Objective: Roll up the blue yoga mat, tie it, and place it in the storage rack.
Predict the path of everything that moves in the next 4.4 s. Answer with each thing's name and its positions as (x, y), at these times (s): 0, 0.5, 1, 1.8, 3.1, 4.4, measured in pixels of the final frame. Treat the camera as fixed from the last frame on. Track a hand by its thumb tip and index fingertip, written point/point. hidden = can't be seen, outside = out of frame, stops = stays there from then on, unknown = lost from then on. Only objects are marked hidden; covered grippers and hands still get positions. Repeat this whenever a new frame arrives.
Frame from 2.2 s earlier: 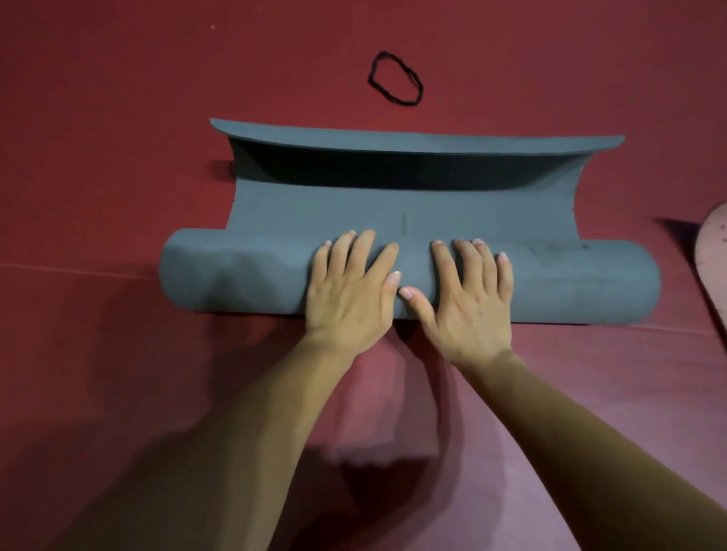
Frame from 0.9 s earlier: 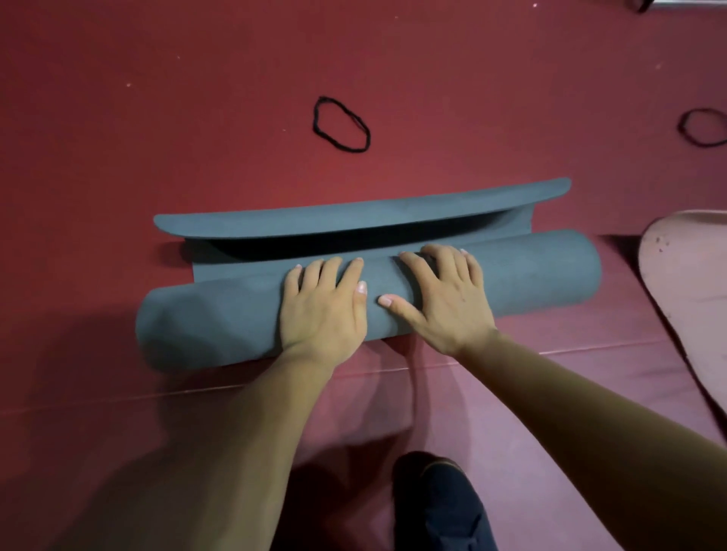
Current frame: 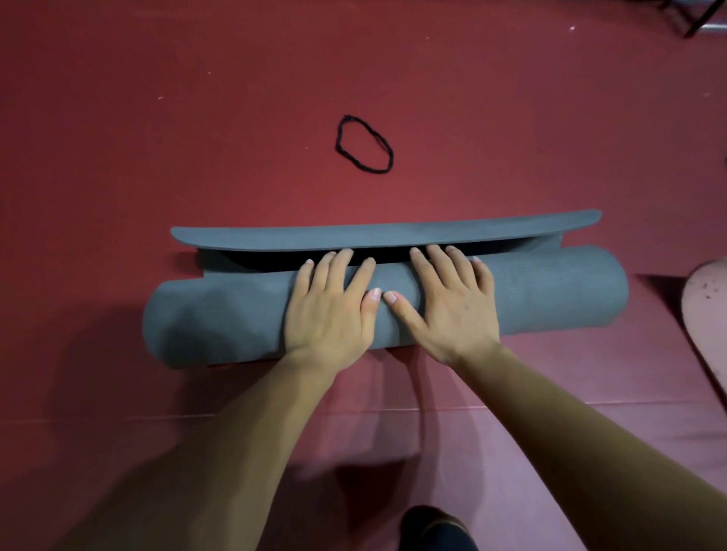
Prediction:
blue-gray yoga mat: (386, 295) (386, 273) (382, 260) (380, 241) (383, 227) (389, 271)
left hand: (369, 288)/(359, 259) (367, 254)/(354, 223) (365, 250)/(347, 220) (366, 234)/(342, 211) (381, 207)/(359, 188) (386, 277)/(360, 229)
right hand: (395, 289)/(422, 254) (399, 274)/(430, 243) (397, 234)/(428, 210) (403, 224)/(425, 209) (399, 214)/(418, 203) (409, 223)/(427, 242)

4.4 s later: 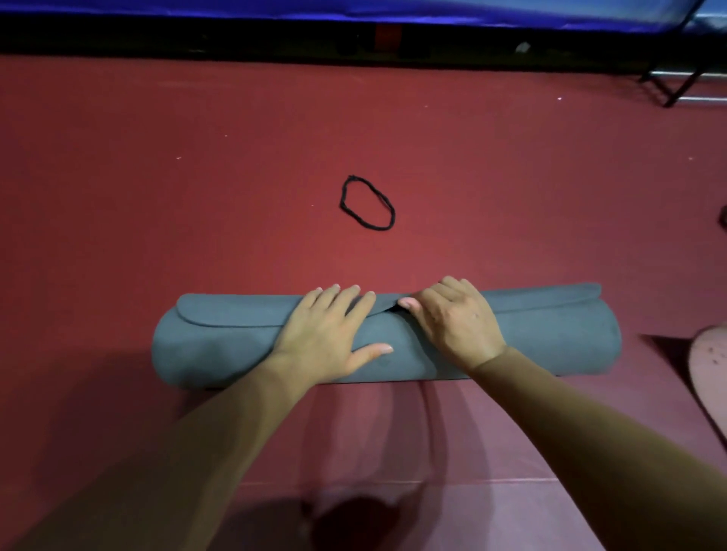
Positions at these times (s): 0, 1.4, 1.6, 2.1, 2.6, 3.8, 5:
blue-gray yoga mat: (389, 335) (376, 337) (388, 343) (424, 363) (425, 358) (390, 361) outside
left hand: (385, 341)/(361, 291) (440, 322)/(437, 304) (485, 320)/(451, 319) (552, 322)/(570, 311) (556, 322)/(569, 304) (241, 357)/(145, 367) outside
right hand: (409, 289)/(427, 306) (487, 306)/(480, 310) (534, 318)/(537, 335) (572, 343)/(615, 369) (581, 332)/(596, 347) (221, 351)/(252, 317) outside

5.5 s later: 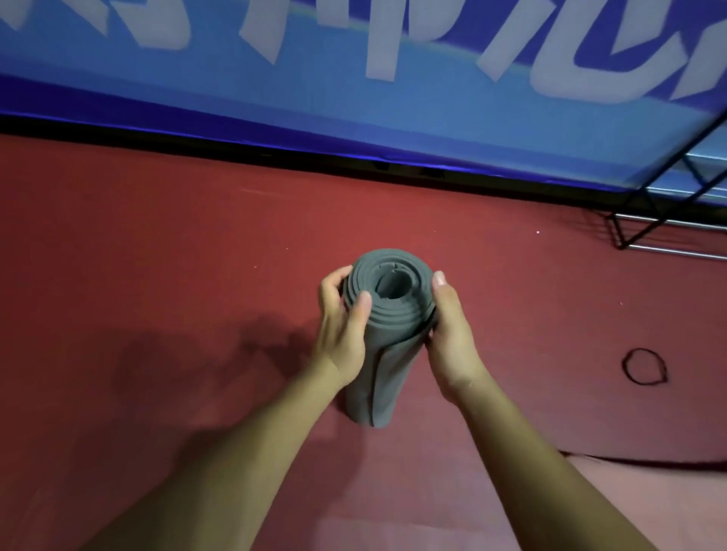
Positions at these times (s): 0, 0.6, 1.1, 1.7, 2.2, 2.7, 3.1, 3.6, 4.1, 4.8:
blue-gray yoga mat: (383, 341) (392, 344) (386, 335) (395, 333) (398, 322) (404, 324) (478, 268) (566, 182) (538, 157) (542, 155)
left hand: (370, 295)/(353, 271) (373, 281)/(378, 275) (368, 277)/(366, 263) (374, 267)/(378, 257) (382, 260)/(384, 250) (392, 286)/(388, 252) (473, 224)/(471, 205) (569, 133)/(563, 126) (535, 122)/(540, 113) (542, 110)/(524, 110)
right hand: (418, 276)/(410, 276) (433, 287)/(429, 278) (421, 286)/(427, 270) (430, 281)/(431, 273) (436, 276)/(436, 261) (433, 280)/(444, 267) (506, 229)/(514, 215) (594, 142)/(602, 133) (566, 121)/(571, 121) (573, 120)/(581, 124)

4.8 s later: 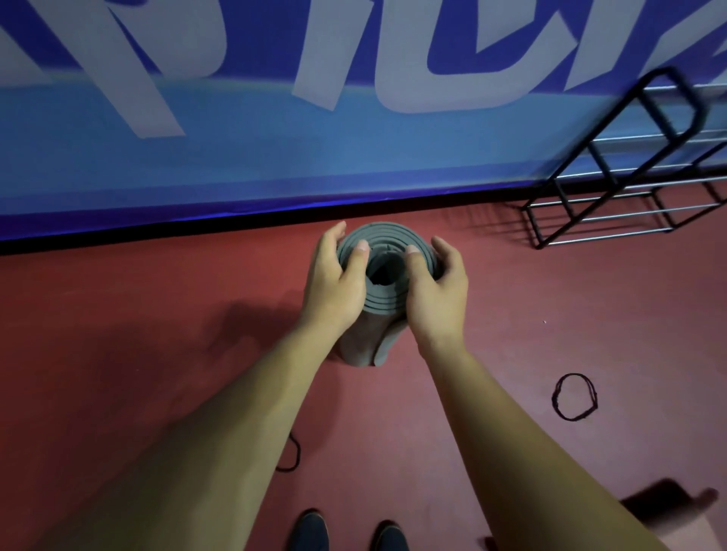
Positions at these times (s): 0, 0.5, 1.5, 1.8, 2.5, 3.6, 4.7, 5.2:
blue-gray yoga mat: (381, 307) (372, 317) (458, 239) (458, 239) (458, 239) (458, 239) (458, 239) (396, 324)
black elastic loop: (285, 450) (285, 450) (285, 450) (274, 438) (266, 374) (402, 264) (396, 281) (401, 296)
left hand: (363, 242)/(345, 221) (342, 246)/(327, 221) (253, 415)/(240, 403) (265, 427)/(247, 423) (246, 337)/(245, 337) (368, 216)/(362, 226) (346, 222)/(357, 239) (407, 304)/(355, 235)
right hand: (413, 248)/(432, 236) (396, 248)/(410, 219) (273, 416)/(275, 404) (276, 427)/(285, 415) (285, 353)/(294, 343) (438, 216)/(438, 226) (443, 253)/(430, 241) (430, 282)/(442, 249)

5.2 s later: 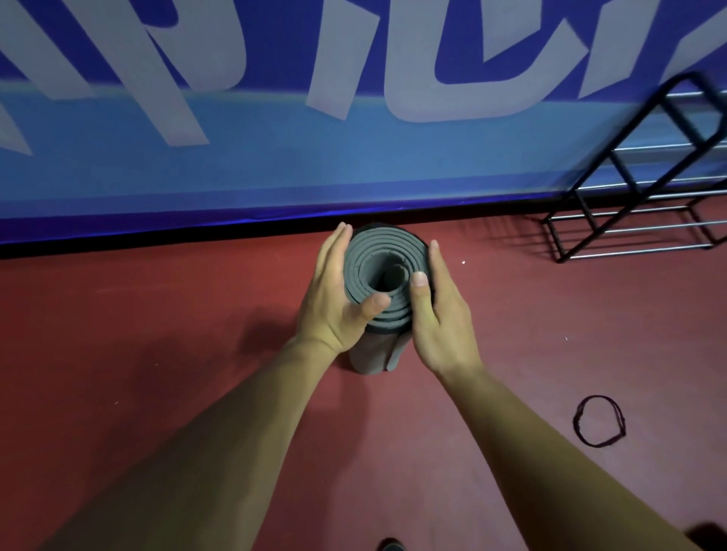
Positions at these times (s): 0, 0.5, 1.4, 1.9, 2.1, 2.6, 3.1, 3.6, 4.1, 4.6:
blue-gray yoga mat: (383, 312) (386, 308) (384, 303) (381, 315) (378, 315) (376, 321) (385, 329) (376, 339) stops
black elastic loop: (387, 284) (392, 291) (393, 311) (379, 322) (370, 315) (381, 323) (385, 329) (378, 346) (382, 353) (386, 355)
left hand: (386, 286)/(349, 227) (390, 278)/(339, 221) (403, 287)/(334, 235) (406, 322)/(324, 252) (399, 303)/(325, 237) (389, 322)/(326, 241) (400, 320)/(345, 247) (369, 309)/(331, 265) (372, 323)/(340, 271) (382, 332)/(339, 280)
right hand: (418, 271)/(434, 242) (407, 275)/(428, 251) (426, 282)/(441, 253) (411, 304)/(447, 271) (385, 286)/(437, 245) (368, 315)/(407, 257) (385, 312)/(414, 258) (382, 332)/(407, 278) (385, 328)/(417, 270) (388, 328)/(404, 298)

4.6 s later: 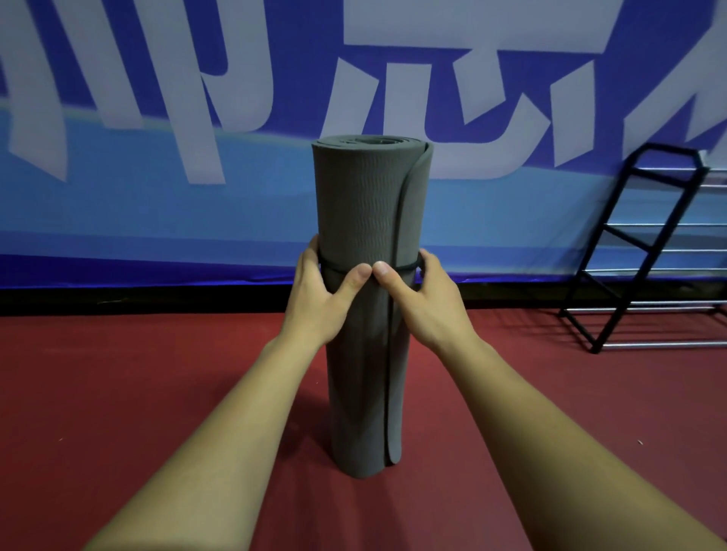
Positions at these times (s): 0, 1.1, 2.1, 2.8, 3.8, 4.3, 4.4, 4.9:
blue-gray yoga mat: (368, 309) (369, 310) (370, 314) (379, 314) (378, 318) (376, 308) (374, 290) outside
black elastic loop: (370, 272) (372, 301) (372, 294) (386, 301) (376, 318) (379, 323) (378, 308) outside
left hand: (368, 264)/(322, 232) (368, 280)/(318, 244) (358, 271)/(320, 252) (379, 282)/(333, 255) (363, 280)/(330, 252) (348, 212)/(328, 211) (341, 161)/(322, 177) outside
right hand: (377, 266)/(399, 251) (384, 273)/(418, 243) (392, 271)/(410, 250) (399, 276)/(423, 244) (376, 298)/(410, 250) (440, 214)/(410, 228) (439, 180)/(404, 207) outside

